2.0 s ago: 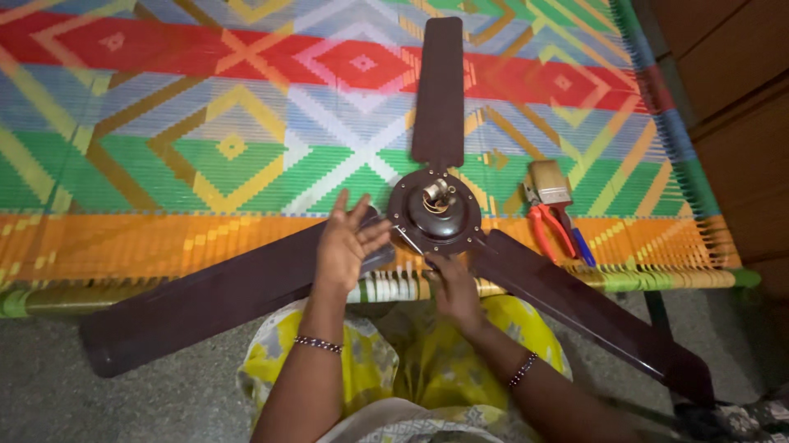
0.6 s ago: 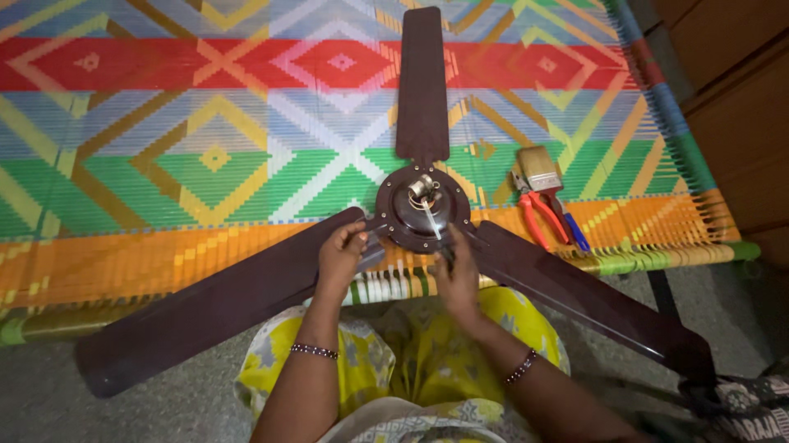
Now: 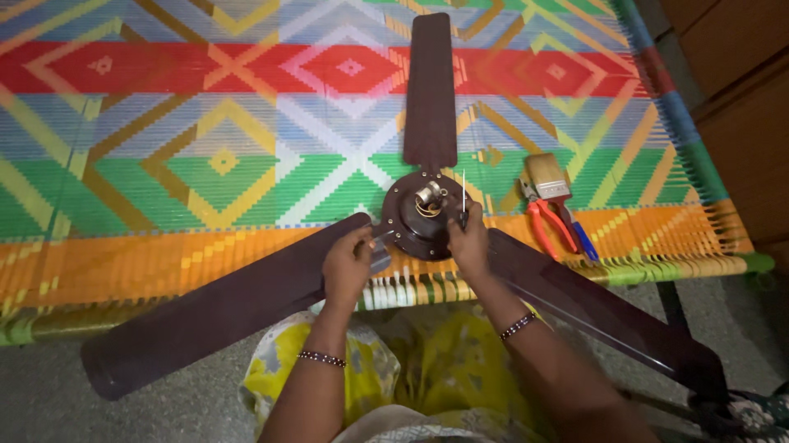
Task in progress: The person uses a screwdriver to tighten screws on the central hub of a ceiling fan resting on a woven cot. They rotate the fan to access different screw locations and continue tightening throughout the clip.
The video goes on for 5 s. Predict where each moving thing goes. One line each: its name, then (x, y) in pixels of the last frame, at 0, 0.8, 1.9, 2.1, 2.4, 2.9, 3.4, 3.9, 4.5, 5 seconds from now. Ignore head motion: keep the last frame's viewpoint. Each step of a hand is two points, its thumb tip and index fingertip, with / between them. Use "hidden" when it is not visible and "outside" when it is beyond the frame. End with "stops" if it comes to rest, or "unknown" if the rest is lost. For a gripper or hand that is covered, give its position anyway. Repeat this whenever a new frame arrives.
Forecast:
black-handled screwdriver: (464, 210) (460, 227) (458, 230) (456, 231) (455, 232) (457, 232) (450, 231) stops
right hand: (451, 220)/(462, 209) (445, 235)/(454, 222) (444, 236)/(454, 217) (441, 237)/(452, 215) (441, 237)/(452, 217) (442, 237)/(456, 216) (438, 239)/(446, 217) stops

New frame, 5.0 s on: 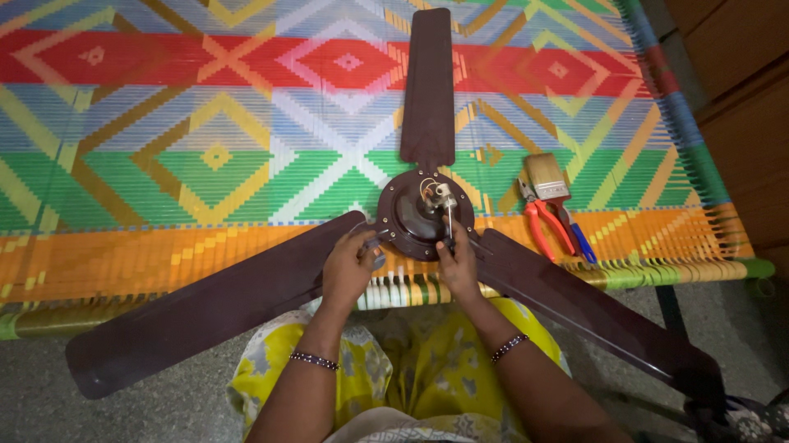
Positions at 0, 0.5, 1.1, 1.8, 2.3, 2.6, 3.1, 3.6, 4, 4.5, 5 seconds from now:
black-handled screwdriver: (450, 234) (457, 241) (454, 236) (454, 235) (453, 233) (453, 234) (451, 229) (450, 226) (478, 235) (505, 230) (488, 222)
left hand: (376, 252)/(372, 233) (361, 245)/(357, 223) (359, 257)/(333, 219) (358, 258)/(331, 222) (358, 258)/(331, 222) (358, 258)/(330, 222) (358, 257)/(331, 222) (359, 258)/(331, 222) (355, 253)/(331, 223) (327, 234)/(318, 228) (327, 217)/(321, 222)
right hand: (436, 240)/(446, 217) (447, 247)/(458, 226) (453, 246)/(460, 235) (455, 245)/(461, 232) (455, 244)/(460, 233) (453, 243)/(458, 230) (453, 244)/(457, 229) (458, 244)/(457, 227) (489, 240)/(492, 236) (509, 235)/(509, 231) (494, 223)/(505, 238)

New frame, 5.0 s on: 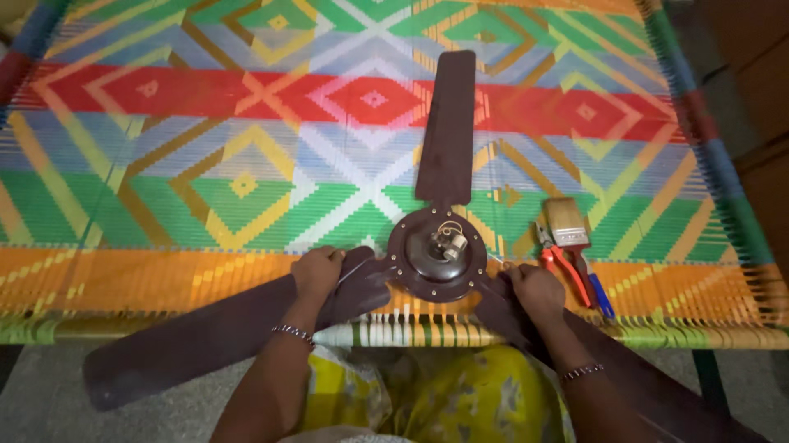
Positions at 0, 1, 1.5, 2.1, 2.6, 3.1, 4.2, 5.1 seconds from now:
dark brown three-blade ceiling fan: (436, 255) (396, 307) (369, 331) (418, 325) (423, 329) (423, 346) stops
black-handled screwdriver: (503, 263) (473, 307) (453, 311) (505, 317) (501, 331) (505, 324) (466, 320) (482, 365)
left hand: (342, 250)/(338, 254) (280, 310)/(271, 314) (249, 362)/(247, 363) (291, 333)/(291, 335) (310, 335)/(305, 336) (364, 333)/(365, 322) (426, 337)/(422, 315) (421, 334)/(417, 309)
right hand: (509, 266)/(520, 280) (481, 311)/(497, 318) (462, 319)/(488, 320) (510, 320)/(528, 336) (505, 330)/(527, 344) (506, 319)/(520, 320) (450, 330)/(456, 308) (487, 384)/(485, 359)

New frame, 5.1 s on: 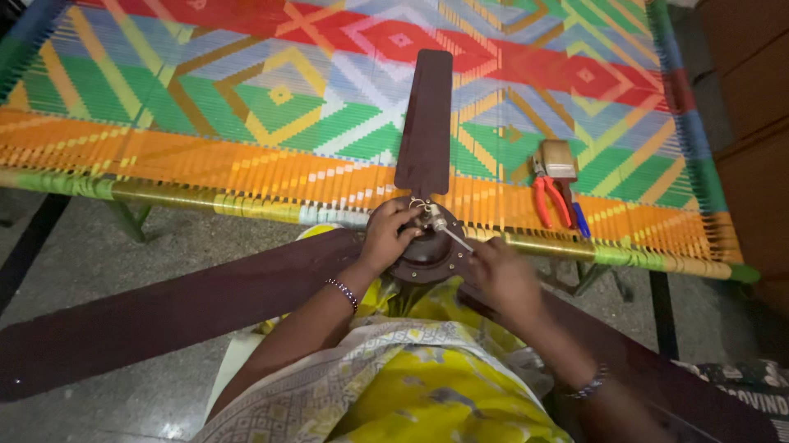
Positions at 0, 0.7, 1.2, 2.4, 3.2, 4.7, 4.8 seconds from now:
black-handled screwdriver: (469, 247) (448, 246) (447, 248) (446, 260) (439, 244) (449, 254) (449, 254)
right hand: (471, 261)/(471, 244) (453, 265)/(452, 247) (456, 267)/(454, 248) (457, 256)/(444, 257) (437, 298)/(446, 247) (456, 264)/(452, 258) (453, 260)/(448, 256)

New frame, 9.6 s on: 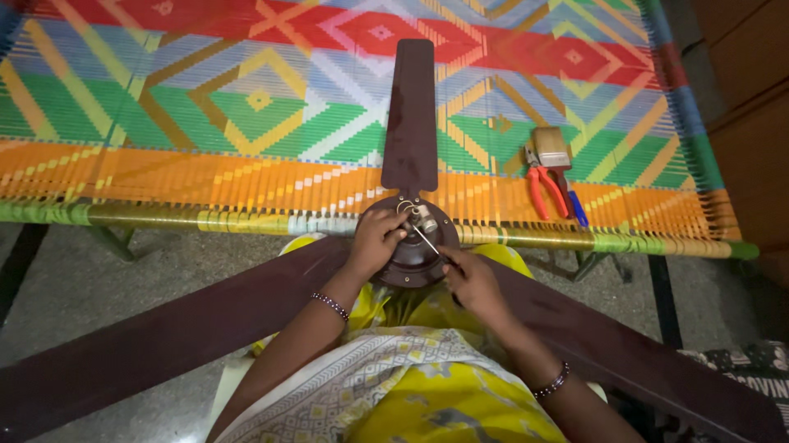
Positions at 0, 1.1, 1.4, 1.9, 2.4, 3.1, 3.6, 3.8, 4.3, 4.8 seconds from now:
right hand: (447, 270)/(444, 253) (448, 267)/(447, 250) (455, 267)/(448, 246) (459, 266)/(453, 246) (460, 275)/(453, 247) (456, 290)/(442, 250) (467, 271)/(465, 247) stops

